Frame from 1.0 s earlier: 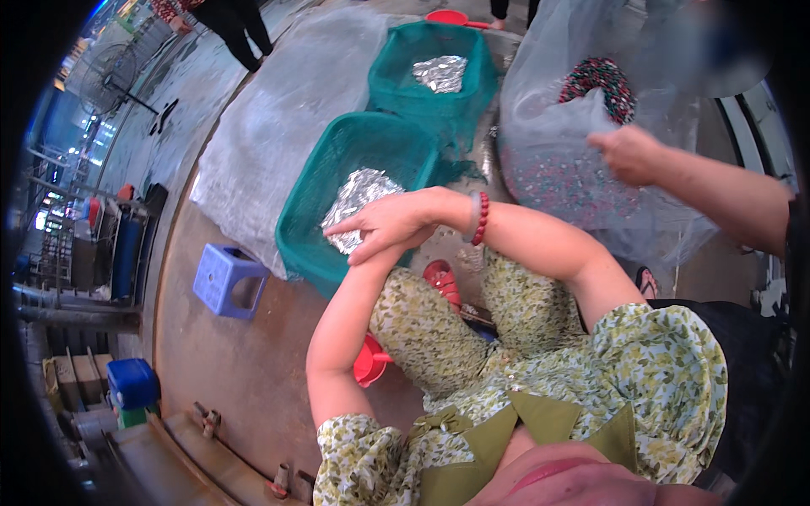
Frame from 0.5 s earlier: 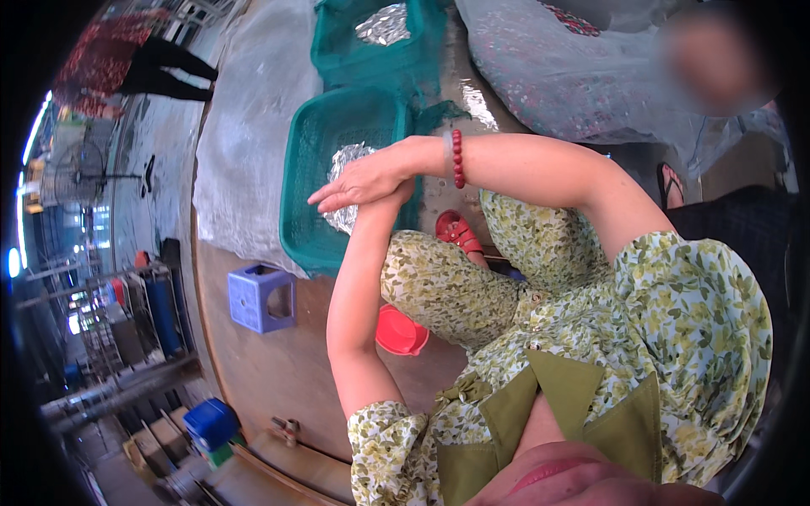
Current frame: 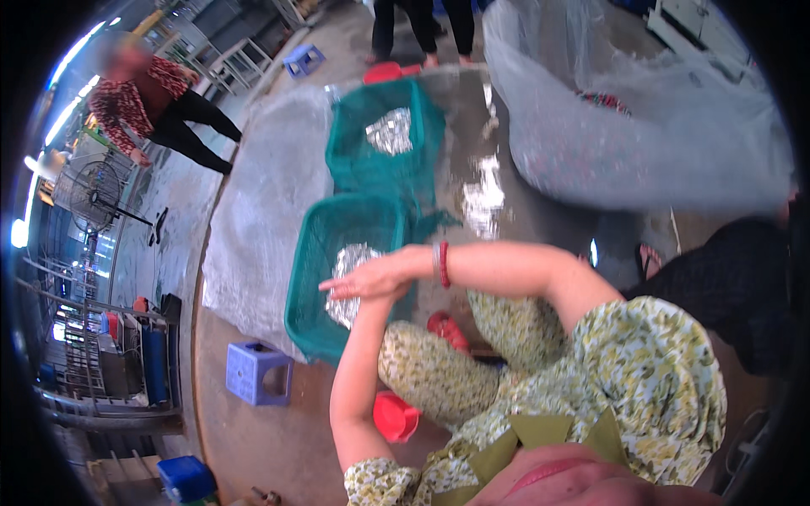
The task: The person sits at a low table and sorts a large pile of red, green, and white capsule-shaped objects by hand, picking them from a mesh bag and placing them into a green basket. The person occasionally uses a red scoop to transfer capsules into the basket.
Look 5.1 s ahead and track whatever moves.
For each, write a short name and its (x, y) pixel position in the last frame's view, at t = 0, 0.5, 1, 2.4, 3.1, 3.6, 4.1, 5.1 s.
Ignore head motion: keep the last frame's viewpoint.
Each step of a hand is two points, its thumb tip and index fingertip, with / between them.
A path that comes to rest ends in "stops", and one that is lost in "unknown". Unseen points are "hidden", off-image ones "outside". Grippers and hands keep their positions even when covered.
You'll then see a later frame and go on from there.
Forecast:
white mesh net: (620, 126) (620, 126) (620, 126) (620, 126) (620, 126) (620, 126) (620, 126) (624, 153)
pile of red, green and white capsules: (592, 124) (592, 124) (592, 124) (592, 124) (592, 124) (592, 124) (592, 124) (622, 139)
left hand: (404, 270)/(398, 268) (414, 274)/(409, 272) (391, 294)/(385, 288) (387, 280)/(389, 275) (423, 268)/(427, 258) (422, 261)/(425, 253) (419, 261)/(421, 253) (602, 171)/(620, 160)
right hand: (341, 296)/(326, 283) (372, 298)/(349, 293) (351, 258)/(328, 243) (664, 204)/(667, 203) (389, 82)/(385, 68) (449, 91)/(438, 81) (621, 117)/(621, 119) (671, 199)/(675, 200)

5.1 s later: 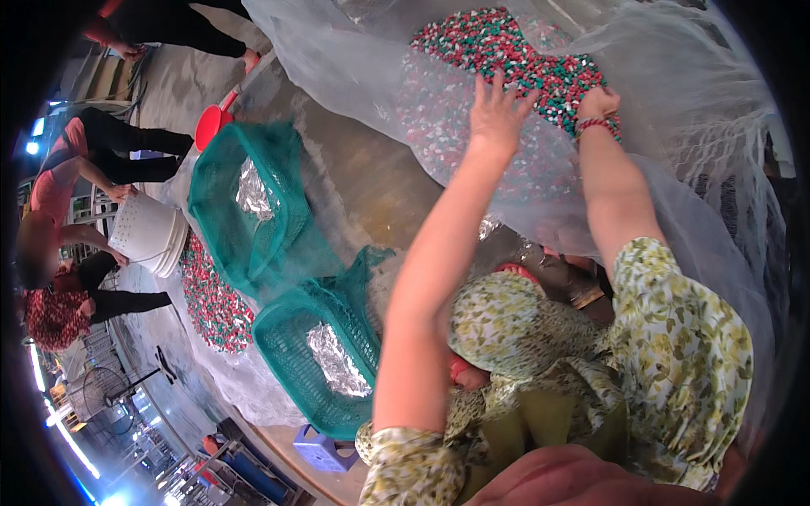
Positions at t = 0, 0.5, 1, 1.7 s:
white mesh net: (519, 133) (504, 190) (511, 163) (481, 192)
pile of red, green and white capsules: (506, 82) (506, 130) (517, 119) (492, 146)
left hand: (496, 133)/(515, 102) (433, 258)/(445, 237) (436, 255)/(447, 233) (417, 265)/(429, 245)
right hand: (595, 89)/(600, 87) (566, 67)/(565, 64) (462, 135)/(470, 122) (455, 107)/(465, 107)

